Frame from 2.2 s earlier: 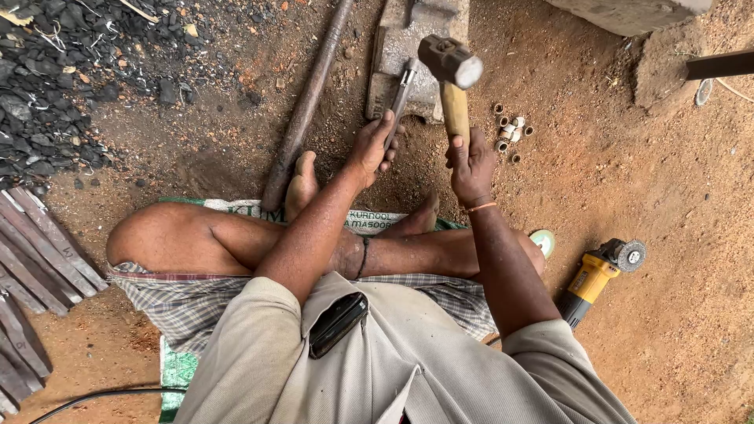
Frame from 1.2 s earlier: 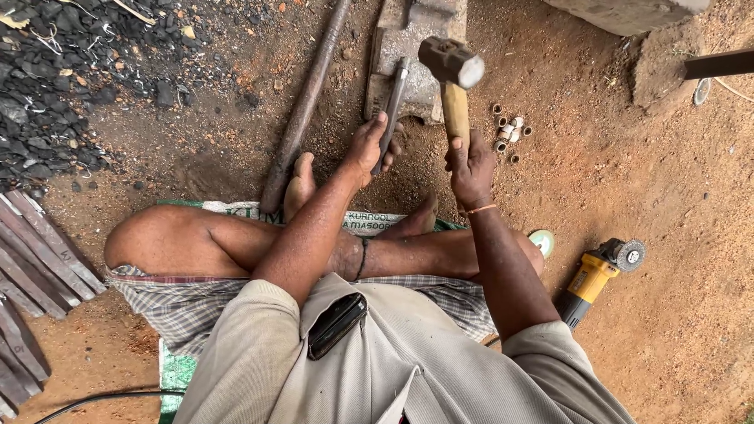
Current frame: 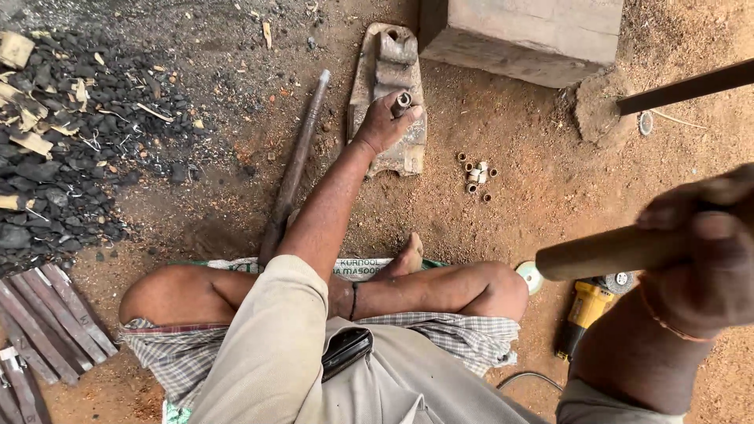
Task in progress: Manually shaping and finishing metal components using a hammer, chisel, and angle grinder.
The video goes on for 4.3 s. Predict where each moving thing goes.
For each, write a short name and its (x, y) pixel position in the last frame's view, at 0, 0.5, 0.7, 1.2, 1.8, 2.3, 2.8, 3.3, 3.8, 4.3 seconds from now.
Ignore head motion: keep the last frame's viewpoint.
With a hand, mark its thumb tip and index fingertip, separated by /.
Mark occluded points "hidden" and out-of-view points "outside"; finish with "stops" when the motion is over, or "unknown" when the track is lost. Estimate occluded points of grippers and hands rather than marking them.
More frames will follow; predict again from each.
wooden-handled hammer: (660, 244) (529, 124) (582, 126) (477, 157) (432, 162) (412, 164) (426, 151) (408, 159) (413, 157) (412, 170)
short steel chisel with ferrule: (399, 106) (413, 104) (415, 106) (416, 108) (367, 170) (374, 159) (367, 161) (365, 173) stops
left hand: (420, 110)/(418, 107) (422, 109)/(421, 107) (425, 111)/(424, 109) (425, 115)/(422, 112) (381, 165)/(377, 168) (383, 173)/(373, 169) (376, 161)/(380, 174) (368, 159)/(381, 172) (359, 154)/(374, 169) (374, 165)/(374, 173)
right hand: (694, 214)/(720, 199) (511, 200)/(553, 112) (526, 189)/(616, 145) (468, 203)/(503, 149) (428, 206)/(445, 149) (415, 198)/(420, 148) (420, 194)/(435, 139) (411, 193)/(414, 142) (414, 197)/(420, 146) (412, 204)/(418, 152)

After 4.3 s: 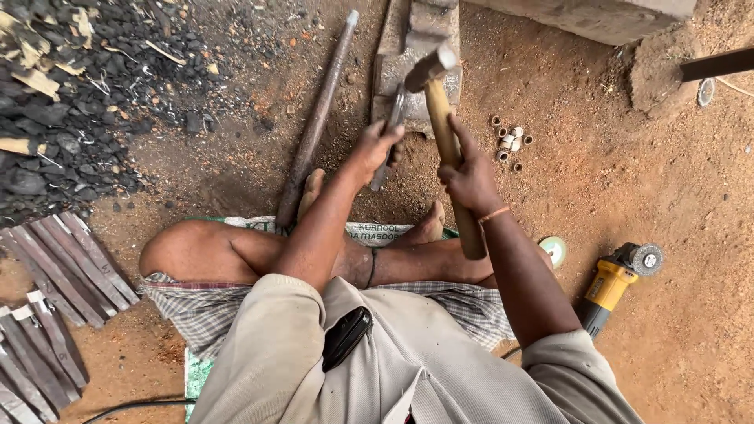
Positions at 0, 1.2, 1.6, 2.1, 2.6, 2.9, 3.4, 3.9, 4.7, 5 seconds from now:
wooden-handled hammer: (445, 135) (511, 124) (448, 139) (467, 136) (446, 149) (452, 168) (454, 168) (612, 102) (453, 136) (459, 153)
short steel chisel with ferrule: (390, 133) (388, 145) (392, 149) (397, 147) (395, 150) (401, 171) (402, 166) (383, 97) (381, 92) (382, 157)
left hand: (404, 127)/(402, 136) (402, 136)/(403, 148) (403, 131)/(406, 149) (402, 125)/(409, 144) (409, 139)/(409, 142) (409, 163)/(420, 157) (413, 180)/(416, 156) (381, 113)/(374, 107) (385, 108)/(380, 101) (393, 149)/(405, 133)
right hand: (442, 172)/(454, 116) (480, 179)/(529, 129) (452, 185)/(468, 131) (457, 174)/(479, 134) (446, 184)/(458, 136) (446, 190)/(463, 142) (447, 199)/(462, 154) (530, 146)/(635, 132) (441, 178)/(460, 122) (449, 190)/(474, 139)

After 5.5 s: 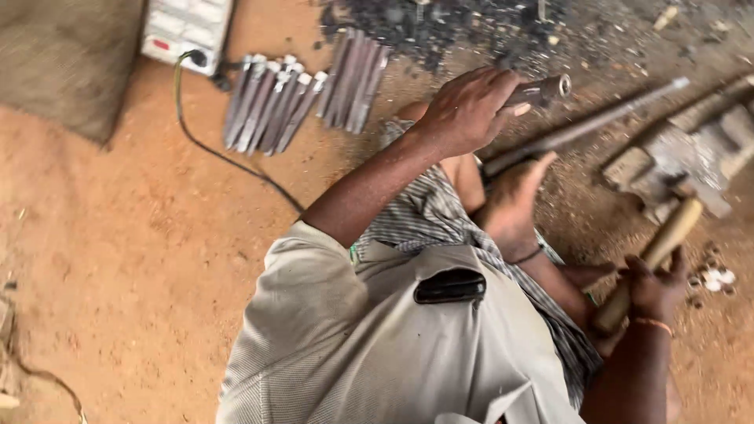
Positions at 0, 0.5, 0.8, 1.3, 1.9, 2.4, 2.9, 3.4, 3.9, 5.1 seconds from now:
wooden-handled hammer: (668, 239) (666, 184) (753, 203) outside (694, 195) (650, 200) (637, 186) (635, 191) (715, 173) (593, 253)
short steel chisel with ferrule: (533, 92) (334, 92) (445, 88) (601, 135) (584, 141) (586, 144) (576, 149) (578, 141) (563, 129) (520, 103)
left hand: (512, 111)/(513, 84) (355, 101)/(349, 101) (470, 96)/(472, 83) (613, 152)/(617, 145) (597, 156)/(604, 152) (599, 155)/(606, 151) (588, 161)/(595, 155) (593, 154)/(593, 131) (545, 134)/(550, 128) (505, 112)/(520, 103)
right hand: (629, 259)/(678, 244) (618, 236)/(677, 202) (648, 209)/(701, 184) (747, 267)/(752, 222) (658, 232)/(668, 203) (631, 223)/(668, 190) (623, 212)/(643, 186) (621, 214)/(653, 192) (691, 201)/(718, 177) (585, 255)/(594, 240)

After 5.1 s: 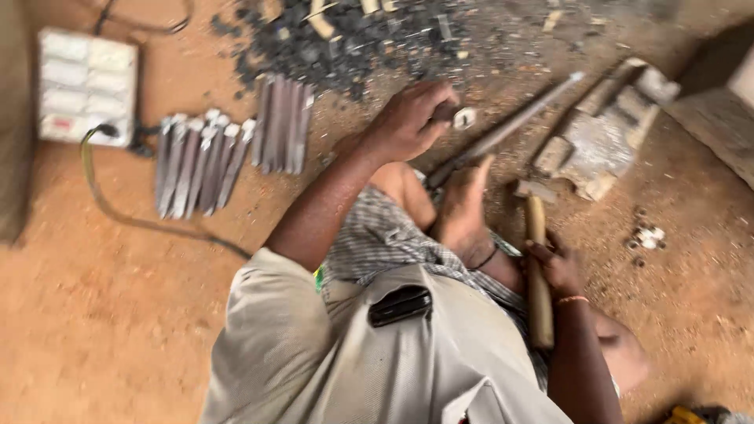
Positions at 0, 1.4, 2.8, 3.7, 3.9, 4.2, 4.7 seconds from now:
wooden-handled hammer: (537, 241) (549, 270) (722, 348) (745, 297) stops
long tapered metal rod: (504, 130) (504, 130) (504, 130) (536, 117) (528, 117) (515, 122) (541, 164)
left hand: (436, 123)/(448, 114) (216, 130)/(206, 119) (435, 111)/(432, 97) (555, 135)/(556, 111) (554, 129)/(556, 101) (545, 128)/(545, 106) (567, 172)/(570, 161)
right hand: (530, 244)/(536, 228) (541, 263)/(550, 252) (568, 197)/(512, 186) (664, 271)/(676, 267) (662, 273)/(675, 268) (679, 266)/(695, 256) (720, 238)/(730, 233)

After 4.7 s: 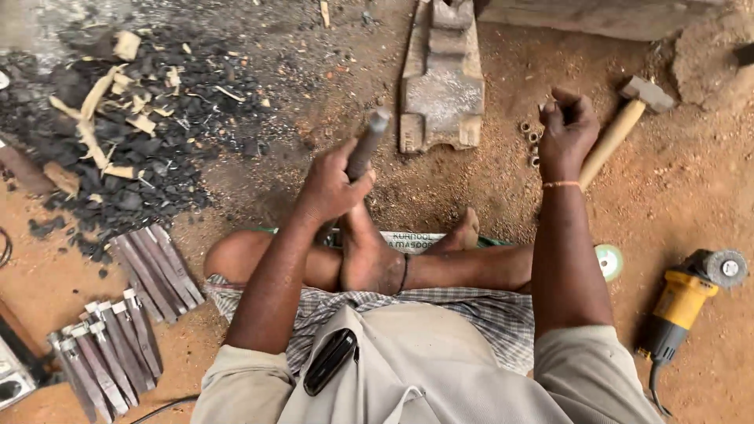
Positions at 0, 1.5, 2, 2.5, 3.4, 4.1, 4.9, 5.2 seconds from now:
wooden-handled hammer: (615, 133) (615, 133) (604, 123) (630, 120) (484, 326) (536, 335) outside (427, 276)
long tapered metal rod: (353, 165) (353, 191) hidden hidden (310, 255) (324, 215) (332, 213) (341, 214)
small metal ferrule ring: (543, 107) (370, 170) hidden hidden (331, 236) (344, 178) (352, 176) (359, 184)
left hand: (363, 169)/(358, 156) (370, 191)/(369, 154) (360, 175)/(365, 157) unknown
right hand: (548, 103)/(551, 94) (421, 194)/(434, 157) (563, 165)/(582, 156) (555, 155)/(571, 147) (482, 397)/(505, 295) (463, 408)/(496, 308) (564, 412)/(686, 306) (445, 320)/(423, 231)

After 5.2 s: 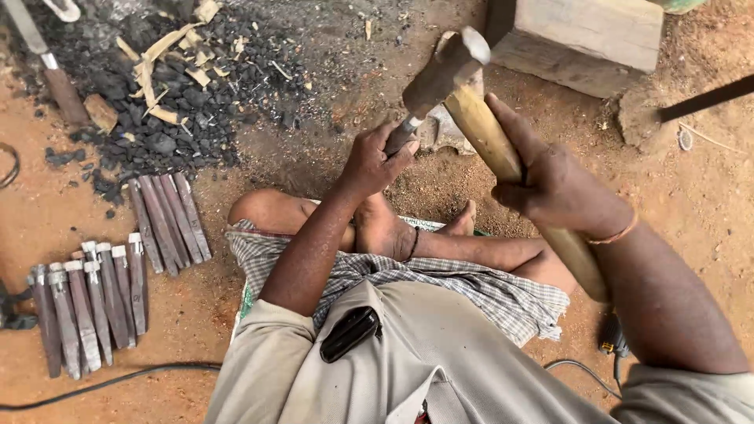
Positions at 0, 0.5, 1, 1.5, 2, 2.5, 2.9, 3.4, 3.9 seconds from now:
wooden-handled hammer: (495, 147) (664, 122) (682, 202) (546, 207) (556, 254) (637, 102) (500, 104) (475, 132) (618, 109)
long tapered metal rod: (391, 146) (391, 138) (385, 142) (391, 151) (366, 141) (363, 146) (364, 144) (361, 153) (361, 154)
small metal ferrule ring: (413, 120) (418, 108) (407, 112) (446, 95) (442, 107) (440, 112) (440, 108) (436, 116) (436, 119)
left hand: (410, 147)/(400, 142) (413, 144)/(400, 141) (408, 146)/(399, 139) (408, 154)/(394, 140) (395, 147)/(380, 139) (391, 142)/(373, 143) (392, 138)/(376, 137) (390, 139)/(372, 144) (393, 143)/(373, 144)
right hand: (502, 186)/(513, 89) (416, 183)/(402, 157) (650, 183)/(705, 86) (500, 230)/(522, 201) (488, 246)/(499, 241) (648, 89)/(661, 92) (489, 152)/(495, 143) (481, 155)/(485, 144) (539, 86)/(548, 82)

